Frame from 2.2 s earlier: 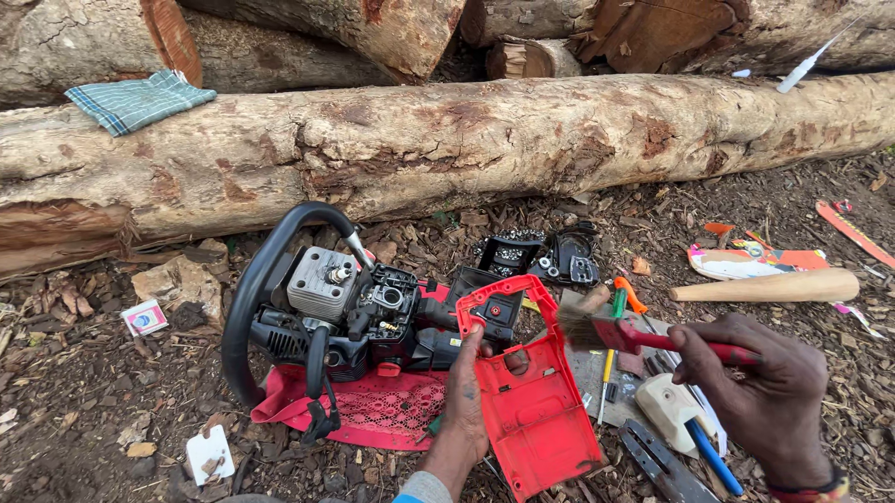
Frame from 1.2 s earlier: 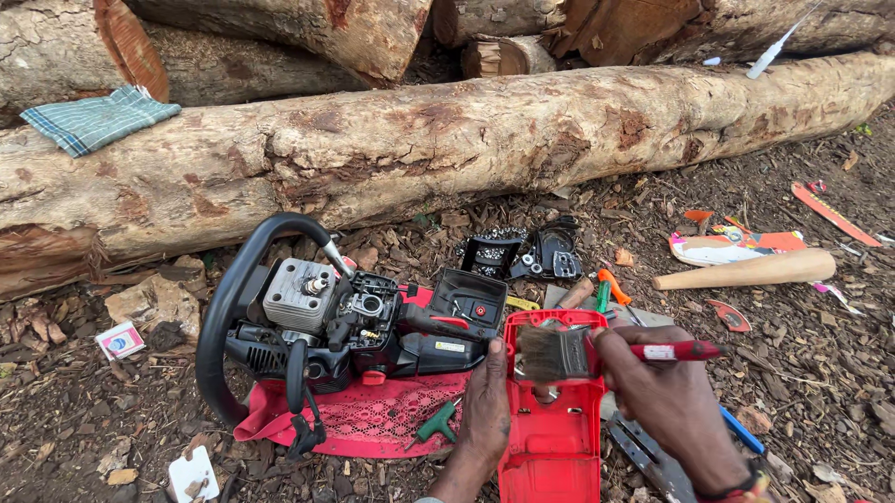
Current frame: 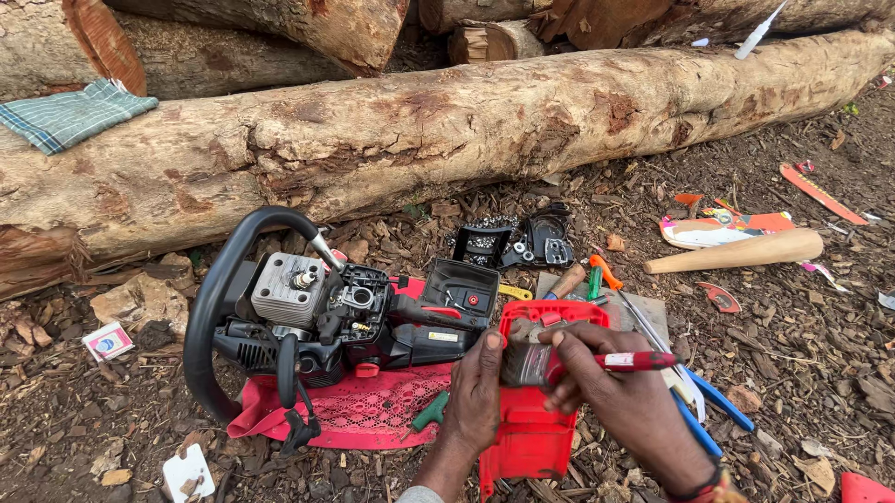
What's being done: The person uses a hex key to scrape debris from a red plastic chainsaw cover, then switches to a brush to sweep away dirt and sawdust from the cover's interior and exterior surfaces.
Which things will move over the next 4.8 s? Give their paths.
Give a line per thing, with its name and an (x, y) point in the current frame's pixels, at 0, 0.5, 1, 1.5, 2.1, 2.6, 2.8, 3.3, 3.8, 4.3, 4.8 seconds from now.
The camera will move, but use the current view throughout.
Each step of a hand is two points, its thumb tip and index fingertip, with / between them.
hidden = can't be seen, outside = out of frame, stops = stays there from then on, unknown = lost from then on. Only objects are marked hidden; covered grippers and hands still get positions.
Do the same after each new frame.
red plastic chainsaw cover: (534, 401) (520, 365) (517, 369) (527, 373) (527, 362) (517, 344) (519, 356) (535, 372) (535, 378) (533, 384) (541, 349)
paintbrush with red handle: (580, 363) (536, 407) (545, 404) (552, 407) (595, 385) (564, 399) (561, 386) (587, 386) (631, 359) (604, 374) (711, 335)
left hand: (493, 334)/(526, 334) (441, 321)/(499, 322) (433, 312)/(498, 323) (444, 312)/(503, 322) (437, 301)/(509, 306) (416, 299)/(478, 296) (441, 298)/(496, 309) (443, 316)/(499, 339) (447, 309)/(485, 352) (477, 302)/(489, 345) (529, 323)/(517, 326)
right hand: (563, 330)/(542, 338) (518, 394)/(505, 373) (520, 392)/(513, 379) (533, 401)/(524, 384) (561, 385)/(553, 380) (537, 372)/(534, 350) (537, 368)/(533, 351) (556, 354)/(551, 330) (594, 340)/(589, 329) (569, 356)/(562, 347) (658, 312)/(653, 310)

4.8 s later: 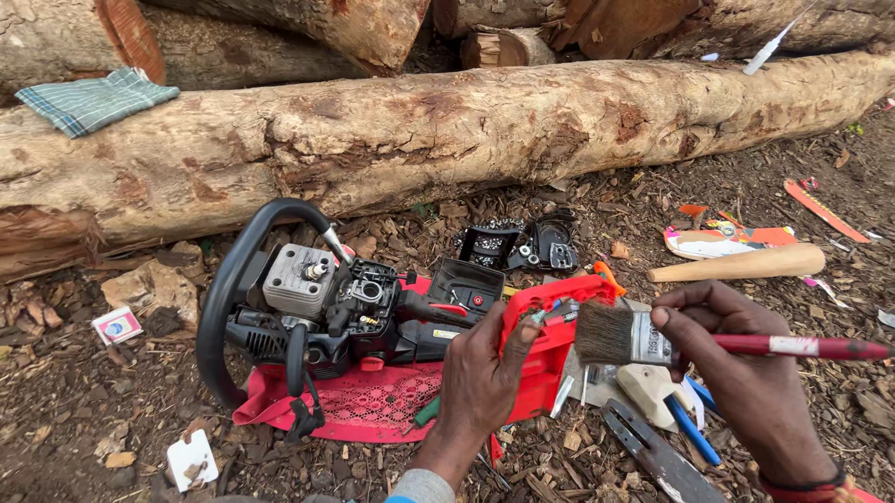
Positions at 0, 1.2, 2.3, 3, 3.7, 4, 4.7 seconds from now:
red plastic chainsaw cover: (545, 349) (476, 407) (462, 430) (551, 374) (502, 336) (503, 336) (502, 346)
paintbrush with red handle: (713, 342) (590, 376) (571, 384) (626, 362) (564, 413) (641, 378) (669, 359)
left hand: (535, 323)/(521, 326) (458, 302)/(482, 331) (448, 309)/(471, 331) (510, 317)/(523, 315) (462, 297)/(480, 299) (479, 291)/(496, 291) (490, 309)/(484, 301)
right hand: (661, 318)/(657, 316) (559, 365)/(552, 360) (555, 375)/(532, 389) (614, 324)/(589, 341) (544, 417)/(527, 377) (591, 359)/(578, 342) (644, 327)/(633, 307)

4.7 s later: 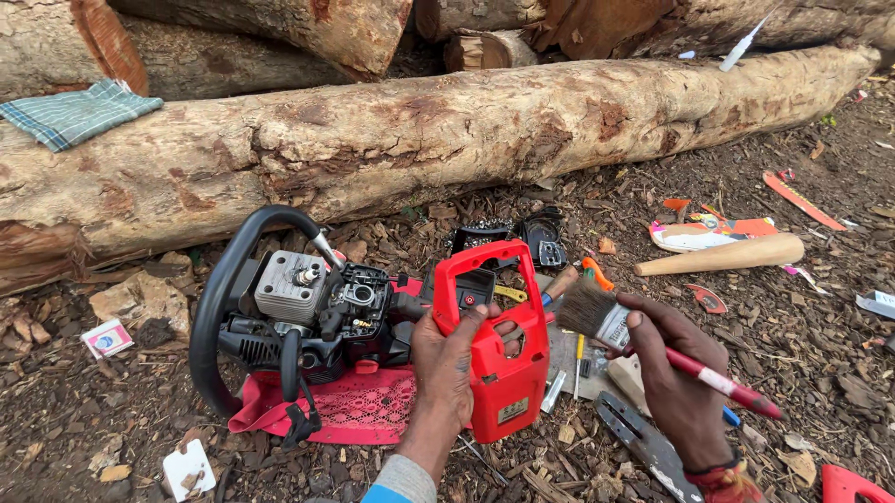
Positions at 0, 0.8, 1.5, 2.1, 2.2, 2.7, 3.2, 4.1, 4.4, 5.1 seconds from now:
red plastic chainsaw cover: (495, 344) (536, 389) (535, 408) (539, 397) (540, 394) (534, 397) (544, 379) (512, 363) (479, 340) (476, 331)
paintbrush with red handle: (657, 349) (641, 348) (603, 384) (620, 362) (641, 358) (709, 353) (683, 346) (638, 360) (644, 384) (698, 346)
left hand: (481, 308)/(476, 300) (495, 318)/(526, 338) (489, 325)/(518, 345) (487, 318)/(512, 339) (496, 319)/(510, 339) (504, 320)/(521, 349) (503, 320)/(516, 351) (423, 295)/(447, 330) (385, 290)/(417, 322) (364, 300)/(405, 325)
right hand: (632, 319)/(621, 301) (607, 324)/(615, 294) (560, 371)/(546, 355) (589, 339)/(586, 316) (611, 332)/(608, 319) (672, 314)/(629, 325) (660, 319)/(635, 322) (605, 346)/(601, 313) (612, 376)/(610, 370) (661, 326)/(643, 326)

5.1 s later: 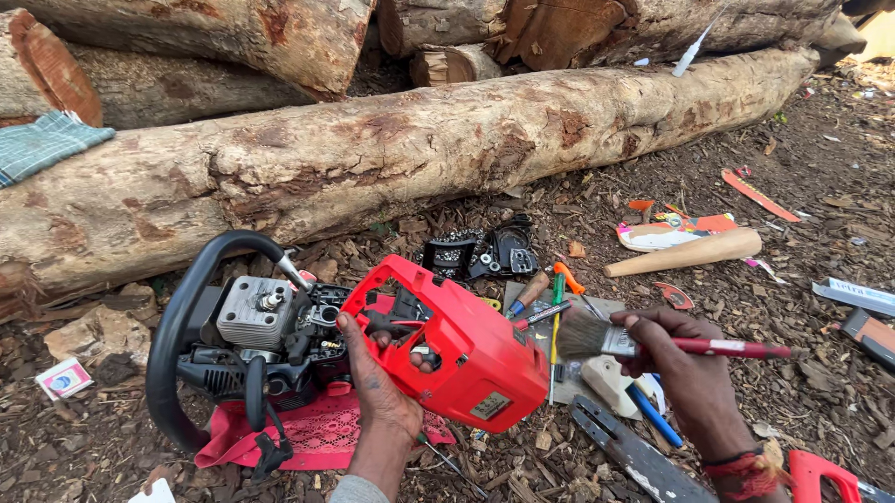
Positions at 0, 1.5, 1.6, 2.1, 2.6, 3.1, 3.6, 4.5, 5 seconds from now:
red plastic chainsaw cover: (450, 344) (455, 342) (445, 339) (444, 344) (472, 366) (499, 371) (460, 349) (466, 350) (447, 338)
paintbrush with red handle: (666, 344) (656, 353) (619, 375) (650, 351) (587, 355) (597, 351) (624, 355) (590, 401) (586, 418)
left hand: (334, 320)/(379, 343) (335, 329)/(387, 350) (324, 330)/(377, 349) (322, 333)/(373, 344) (363, 354)/(411, 342) (447, 339)/(423, 352) (451, 331)/(440, 322) (449, 338)/(442, 324) (426, 332)/(421, 319)
right hand: (630, 327)/(613, 328) (609, 327)/(609, 303) (589, 356)/(583, 334) (611, 330)/(600, 313) (571, 333)/(539, 339) (577, 332)/(560, 332) (613, 313)/(591, 311) (569, 364)/(538, 320) (563, 382)/(533, 384)

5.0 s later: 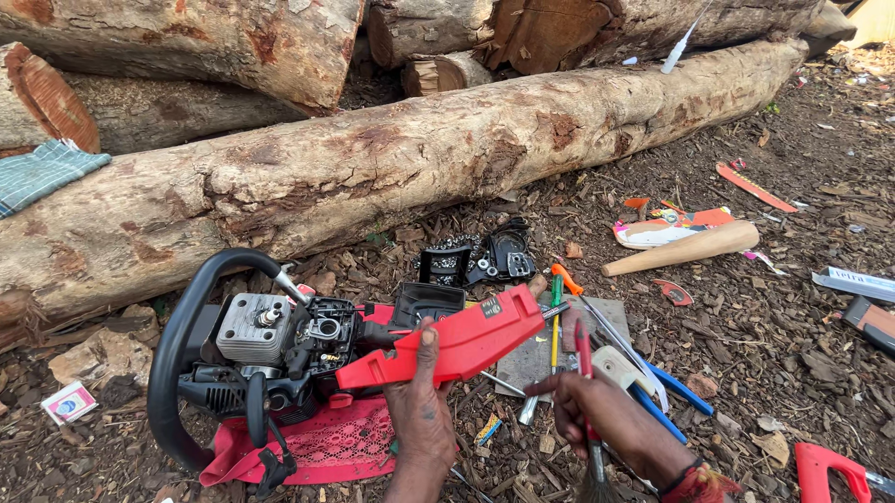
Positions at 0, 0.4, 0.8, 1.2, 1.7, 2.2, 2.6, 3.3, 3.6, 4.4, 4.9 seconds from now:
red plastic chainsaw cover: (447, 345) (474, 378) (473, 347) (480, 367) (505, 385) (520, 385) (509, 376) (516, 357) (516, 347) (503, 350) (488, 357)
paintbrush with red handle: (590, 419) (588, 411) (595, 393) (666, 332) (543, 390) (578, 375) (567, 386) (548, 389) (559, 389) (547, 397) (539, 420)
left hand: (426, 340)/(421, 327) (424, 339)/(447, 329) (434, 341)/(443, 333) (400, 330)/(442, 342) (430, 337)/(484, 330) (448, 329)/(497, 338) (445, 323)/(486, 337) (472, 336)/(488, 341) (474, 339)/(491, 342) (468, 325)/(474, 337) (449, 319)/(459, 334)
right hand: (565, 384)/(535, 387) (570, 358)/(545, 359) (577, 341)/(561, 322) (659, 317)/(633, 323) (520, 378)/(520, 337) (544, 375)/(533, 368) (538, 378)/(534, 364) (521, 373)/(516, 372) (527, 368)/(521, 370) (519, 383)/(516, 371) (508, 408)/(496, 398)

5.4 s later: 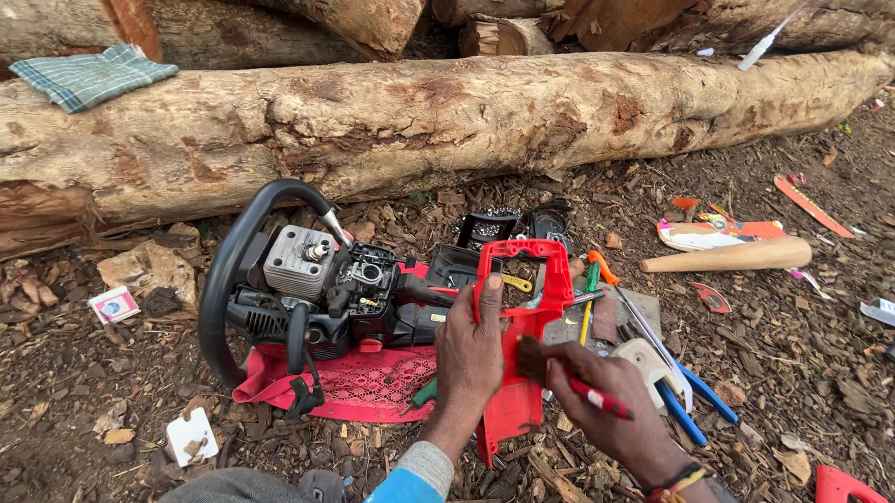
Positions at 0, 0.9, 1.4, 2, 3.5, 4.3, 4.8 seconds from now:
red plastic chainsaw cover: (517, 344) (519, 352) (529, 357) (537, 367) (554, 366) (562, 324) (525, 347)
paintbrush with red handle: (571, 380) (568, 379) (572, 385) (583, 379) (717, 356) (608, 367) (656, 364)
left hand: (492, 280)/(494, 296) (486, 285)/(494, 306) (492, 289)/(502, 317) (478, 291)/(504, 328) (530, 316)/(541, 320) (549, 333)/(525, 309) (516, 299)/(500, 315)
right hand: (552, 370)/(549, 356) (547, 358)/(541, 346) (548, 355)/(537, 344) (558, 359)/(555, 346) (657, 313)/(642, 317) (584, 357)/(589, 347) (618, 335)/(614, 322)

